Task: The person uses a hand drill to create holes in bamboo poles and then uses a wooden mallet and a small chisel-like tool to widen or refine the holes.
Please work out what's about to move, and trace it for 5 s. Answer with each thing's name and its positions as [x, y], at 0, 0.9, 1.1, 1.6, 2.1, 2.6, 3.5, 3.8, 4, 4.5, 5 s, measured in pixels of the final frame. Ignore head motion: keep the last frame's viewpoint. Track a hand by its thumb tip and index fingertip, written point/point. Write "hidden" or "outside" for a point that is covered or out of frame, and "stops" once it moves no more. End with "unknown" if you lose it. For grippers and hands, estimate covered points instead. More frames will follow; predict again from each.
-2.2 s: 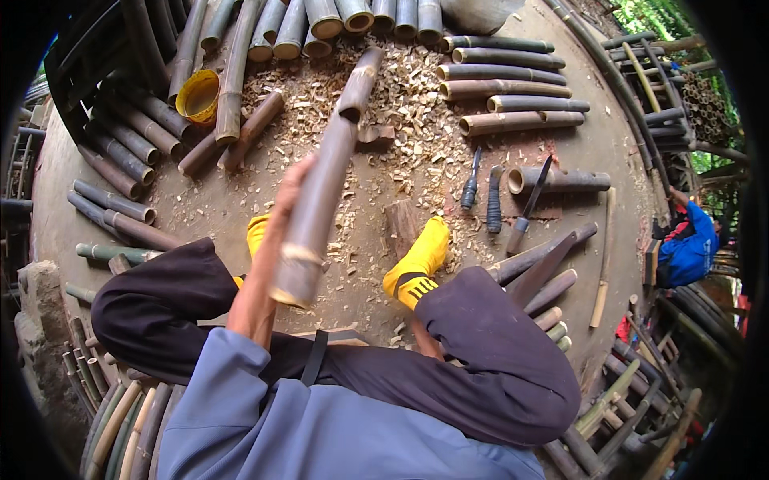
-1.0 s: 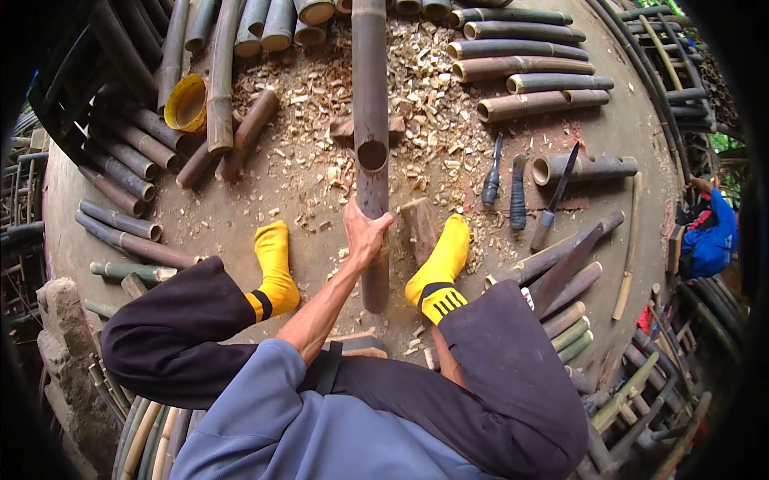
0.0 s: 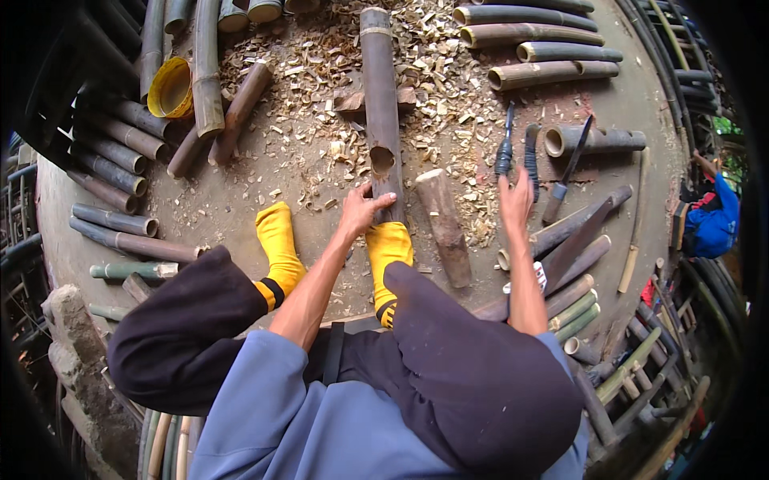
brown bamboo pole with round hole: [383, 150] [413, 136] stops
chisel with dark handle: [505, 146] [350, 116] [357, 131] [379, 129] [360, 144] [345, 149] [319, 158] [315, 156] [308, 164] [354, 125] hidden
wooden log mallet: [443, 226] [439, 215] [439, 221] [461, 211] [436, 102] [381, 124] [302, 45] [297, 84] [336, 120] [399, 61] [349, 117]
left hand: [392, 199]/[381, 189] [391, 116]/[380, 102] [399, 132]/[388, 113] [412, 132]/[404, 112] [400, 149]/[394, 134] [374, 154]/[372, 142] [349, 152]/[345, 146] [345, 151]/[343, 141] [343, 159]/[339, 137] [382, 129]/[379, 117] [362, 157]/[358, 127]
right hand: [504, 175]/[521, 162] [439, 256]/[470, 221] [437, 266]/[463, 231] [449, 248]/[475, 219] [458, 180]/[474, 100] [444, 183]/[417, 111] [376, 119]/[367, 28] [371, 117]/[321, 52] [391, 135]/[330, 82] [435, 120]/[425, 49] [409, 157]/[369, 92]

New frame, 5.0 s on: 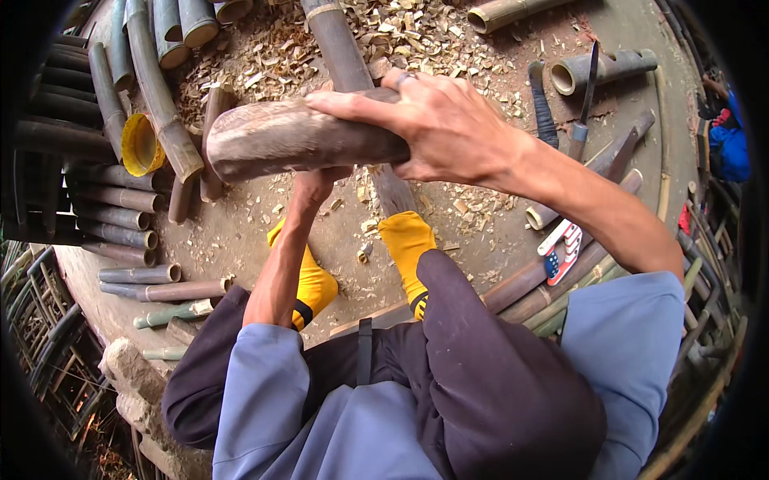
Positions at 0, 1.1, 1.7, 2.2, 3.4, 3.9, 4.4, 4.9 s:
chisel with dark handle: hidden [331, 147] [395, 135] [327, 126] [336, 138] [382, 125] [427, 115] [451, 106]
wooden log mallet: [306, 134] [350, 118] [468, 133] [471, 141] [488, 140] [341, 136] [385, 71] [464, 92]
left hand: [350, 153]/[336, 121] [374, 132]/[356, 111] [410, 127]/[389, 117] [350, 114]/[312, 116] [357, 126]/[346, 121] [373, 119]/[363, 112] [440, 114]/[416, 105] [460, 102]/[441, 94]
right hand: [394, 152]/[316, 100] [447, 167]/[392, 88] [481, 188]/[500, 109] [471, 180]/[496, 129] [482, 183]/[512, 126] [456, 172]/[383, 87] [458, 155]/[417, 21] [495, 151]/[494, 47]

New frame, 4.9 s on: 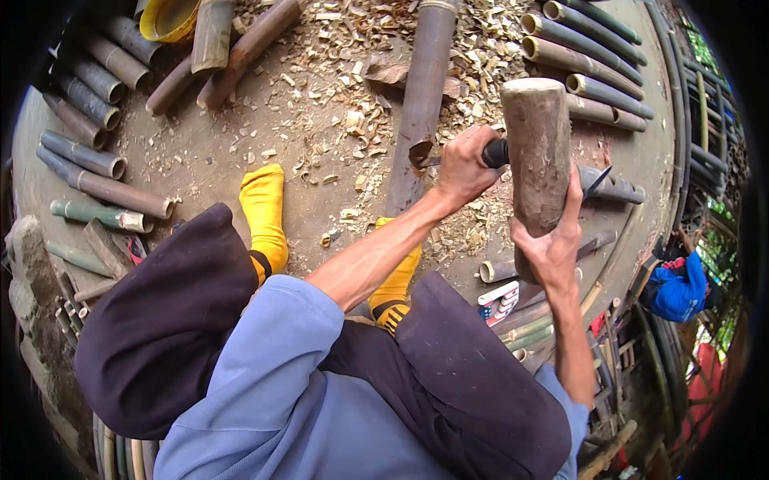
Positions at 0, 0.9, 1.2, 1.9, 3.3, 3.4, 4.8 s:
brown bamboo pole with round hole: [416, 142] [416, 142] [416, 142] [416, 142] [416, 142] [416, 142] [641, 284]
chisel with dark handle: [487, 154] [461, 170] [475, 173] [470, 156] [532, 184] stops
wooden log mallet: [538, 168] [538, 206] [534, 194] [534, 201] [444, 238] stops
left hand: [503, 159]/[494, 144] [485, 167]/[475, 157] [501, 175]/[503, 155] [485, 161]/[487, 147] [373, 129]/[364, 103] [371, 127]/[363, 103] [454, 107]/[439, 107]
right hand: [527, 220]/[576, 153] [514, 254]/[569, 200] [513, 251]/[571, 195] [500, 261]/[564, 219] [374, 272]/[382, 258] [370, 269]/[380, 254] [628, 437]/[681, 433]

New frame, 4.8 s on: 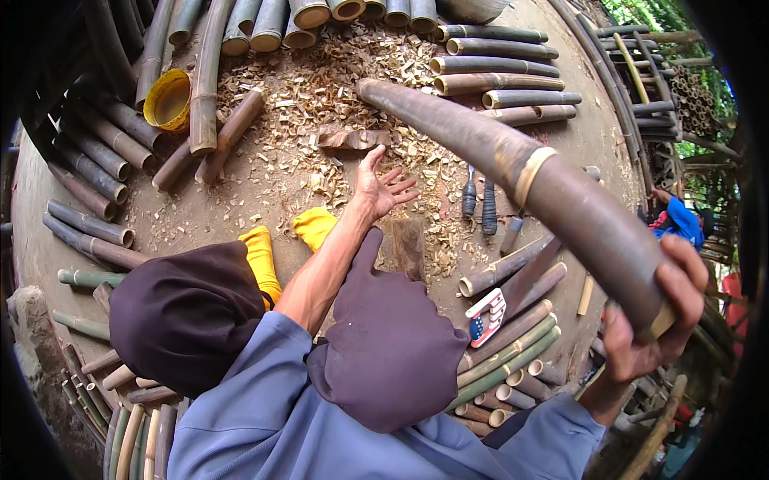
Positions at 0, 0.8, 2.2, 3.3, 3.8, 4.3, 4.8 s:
brown bamboo pole with round hole: [529, 174] [515, 154] [418, 206] [243, 98] [239, 67] [240, 64] [244, 71]
brown bamboo pole with round hole: [529, 115] [529, 115] [529, 115] [529, 115] [515, 118] [525, 158] [415, 148]
left hand: [383, 147]/[379, 156] [505, 202]/[511, 117] [428, 181]/[425, 178] [261, 130]/[238, 120] [256, 160]/[234, 155] [252, 161]/[221, 146] [266, 173]/[251, 171]
right hand: [621, 304]/[676, 252] [431, 297]/[457, 277] [446, 372]/[478, 339] [361, 232]/[370, 206] [467, 121]/[495, 134] [493, 178]/[488, 178] [399, 296]/[428, 268]

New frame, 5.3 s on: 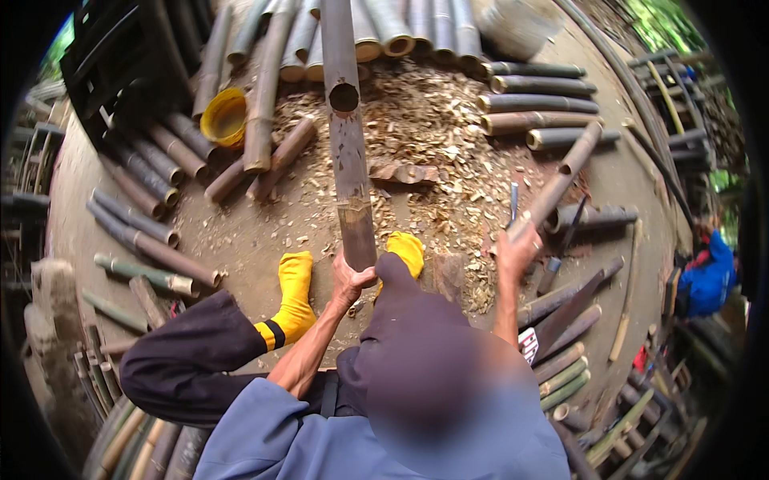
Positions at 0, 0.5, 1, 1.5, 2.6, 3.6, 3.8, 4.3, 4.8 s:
brown bamboo pole with round hole: [345, 114] [441, 149] [406, 190] [406, 183] stops
brown bamboo pole with round hole: [556, 186] [531, 167] stops
short reddish-brown bamboo tube: [282, 157] [282, 157] [282, 165] [266, 208] [425, 194] [461, 176] [446, 177] [436, 165] [460, 157]
left hand: [376, 267]/[364, 249] [346, 214]/[332, 190] [285, 206]/[262, 191] [250, 160]/[257, 148] [408, 154]/[406, 164] [470, 248]/[477, 215] [475, 235]/[470, 201] [473, 204]/[460, 173] [473, 207]/[467, 161]
right hand: [496, 231]/[525, 219] [416, 227]/[449, 196] [402, 285]/[431, 260] [427, 288]/[443, 270] [423, 256]/[418, 253] [493, 264]/[479, 223] [494, 236]/[475, 203] [513, 146]/[514, 97] [458, 285]/[483, 259]

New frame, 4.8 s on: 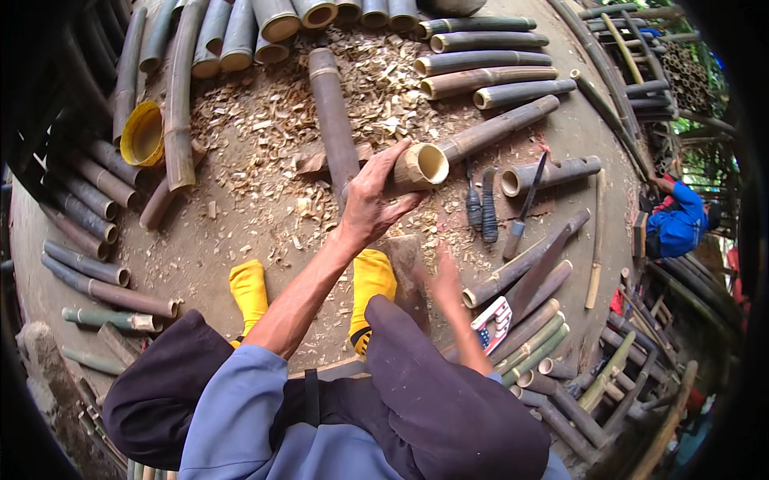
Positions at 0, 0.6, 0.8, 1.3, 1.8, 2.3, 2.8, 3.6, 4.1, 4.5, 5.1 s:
wooden log mallet: [408, 278] [573, 223] [479, 199] [491, 210] [495, 213] [536, 198] [460, 245] [434, 262] stops
brown bamboo pole with round hole: [496, 128] [496, 128] [496, 128] [496, 128] [496, 128] [496, 128] [496, 128] [504, 134] [523, 177] [560, 210] [482, 188]
left hand: [422, 193]/[409, 142] [442, 180]/[434, 143] [441, 185]/[434, 145] [438, 188]/[432, 150] [432, 190]/[430, 155] [432, 194]/[430, 159] [423, 193]/[426, 159] [426, 191]/[424, 158] stops
right hand: [418, 270]/[441, 237] [529, 247]/[593, 218] [483, 261]/[532, 175] [506, 275]/[541, 205] [489, 286]/[540, 206] [486, 271]/[562, 213] [433, 305]/[477, 262] [440, 160]/[467, 159] [512, 175]/[491, 176] [483, 306]/[502, 279] [453, 289]/[486, 242]

